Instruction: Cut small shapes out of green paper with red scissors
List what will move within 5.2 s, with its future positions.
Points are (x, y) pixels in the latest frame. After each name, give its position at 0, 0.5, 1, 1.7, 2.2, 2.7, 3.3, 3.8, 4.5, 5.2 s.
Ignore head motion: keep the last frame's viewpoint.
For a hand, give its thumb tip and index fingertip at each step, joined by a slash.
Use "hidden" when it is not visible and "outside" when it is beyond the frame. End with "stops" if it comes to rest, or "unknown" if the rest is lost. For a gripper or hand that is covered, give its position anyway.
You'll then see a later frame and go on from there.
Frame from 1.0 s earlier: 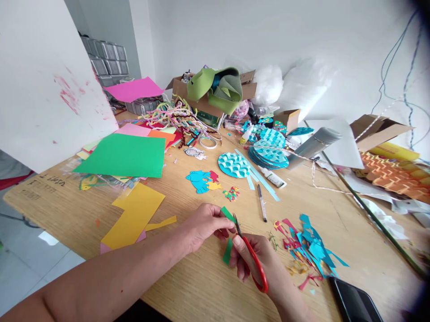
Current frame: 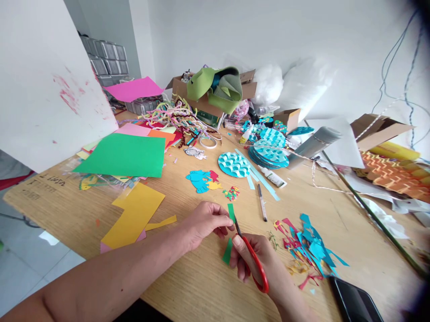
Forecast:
small green paper piece: (231, 213) (233, 214) (233, 214) (237, 214) (238, 215) (239, 217) (240, 221) (241, 221) (241, 226) (237, 228)

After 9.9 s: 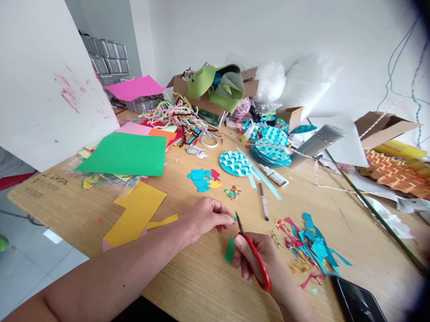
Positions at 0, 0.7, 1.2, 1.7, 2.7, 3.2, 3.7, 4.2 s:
red scissors: (253, 251) (253, 251) (256, 246) (265, 244) (262, 241) (259, 243) (263, 237) (273, 238)
small green paper piece: (235, 219) (237, 218) (236, 219) (239, 225) (236, 225) (237, 228) (240, 226) (250, 223)
left hand: (238, 221)/(232, 221) (240, 222)/(235, 220) (240, 222)/(234, 221) (241, 227)/(238, 228) (239, 226)/(236, 225) (236, 231)/(238, 235) (244, 231)/(239, 230) (238, 222)/(234, 213)
right hand: (229, 236)/(236, 264) (230, 236)/(233, 257) (231, 233)/(234, 249) (241, 226)/(242, 232) (239, 225)/(240, 231) (233, 230)/(237, 236) (241, 223)/(243, 239) (251, 220)/(251, 232)

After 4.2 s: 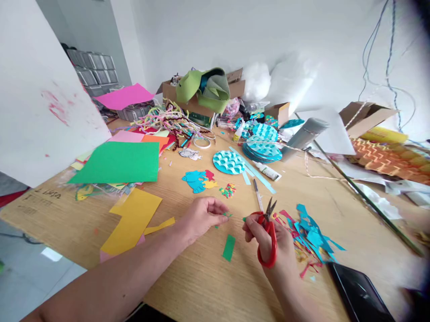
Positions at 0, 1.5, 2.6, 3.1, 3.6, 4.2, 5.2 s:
red scissors: (267, 232) (256, 235) (243, 244) (243, 243) (242, 242) (243, 242) (247, 245)
small green paper piece: (245, 219) (233, 220) (231, 214) (231, 214) (231, 214) (231, 213) (231, 217)
left hand: (233, 220)/(228, 211) (234, 220)/(230, 221) (232, 214)/(228, 217) stops
right hand: (245, 216)/(246, 227) (237, 221)/(236, 234) (225, 230)/(228, 249) (222, 231)/(228, 249) (222, 231)/(229, 250) (221, 231)/(230, 249) (231, 227)/(229, 254)

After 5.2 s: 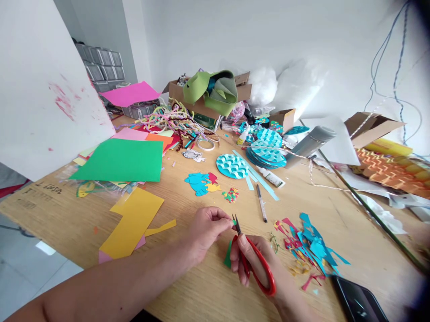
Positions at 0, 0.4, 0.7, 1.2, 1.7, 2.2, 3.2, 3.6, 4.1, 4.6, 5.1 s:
right hand: (235, 233)/(231, 262) (237, 234)/(233, 265) (237, 239)/(233, 268) (236, 241)/(234, 267) (235, 240)/(234, 268) (234, 238)/(231, 263) (232, 238)/(231, 262) (233, 237)/(232, 260) (229, 239)/(232, 263) stops

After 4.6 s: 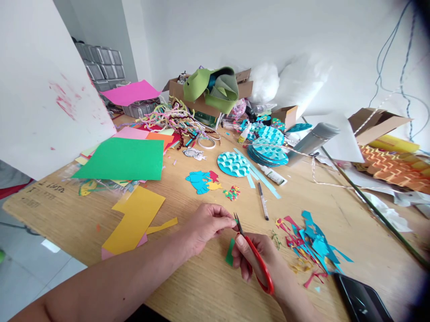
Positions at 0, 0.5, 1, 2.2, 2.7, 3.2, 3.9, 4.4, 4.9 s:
red scissors: (251, 251) (252, 252) (252, 252) (253, 253) (252, 252) (257, 250) (262, 245) stops
small green paper piece: (237, 222) (237, 222) (236, 221) (236, 222) (236, 221) (236, 223) (239, 234) (239, 236) (234, 227)
left hand: (238, 223)/(232, 222) (240, 225)/(233, 224) (240, 224)/(233, 224) (239, 223)/(233, 223) (238, 224)/(233, 223) (239, 224)/(232, 224) (243, 240)/(239, 240) (242, 242)/(239, 241) (235, 228)/(232, 229)
right hand: (231, 238)/(234, 260) (228, 239)/(234, 259) (229, 238)/(234, 260) (229, 239)/(235, 260) (229, 239)/(234, 260) (235, 234)/(236, 257) (236, 232)/(240, 242) (238, 234)/(240, 242) (240, 229)/(242, 240)

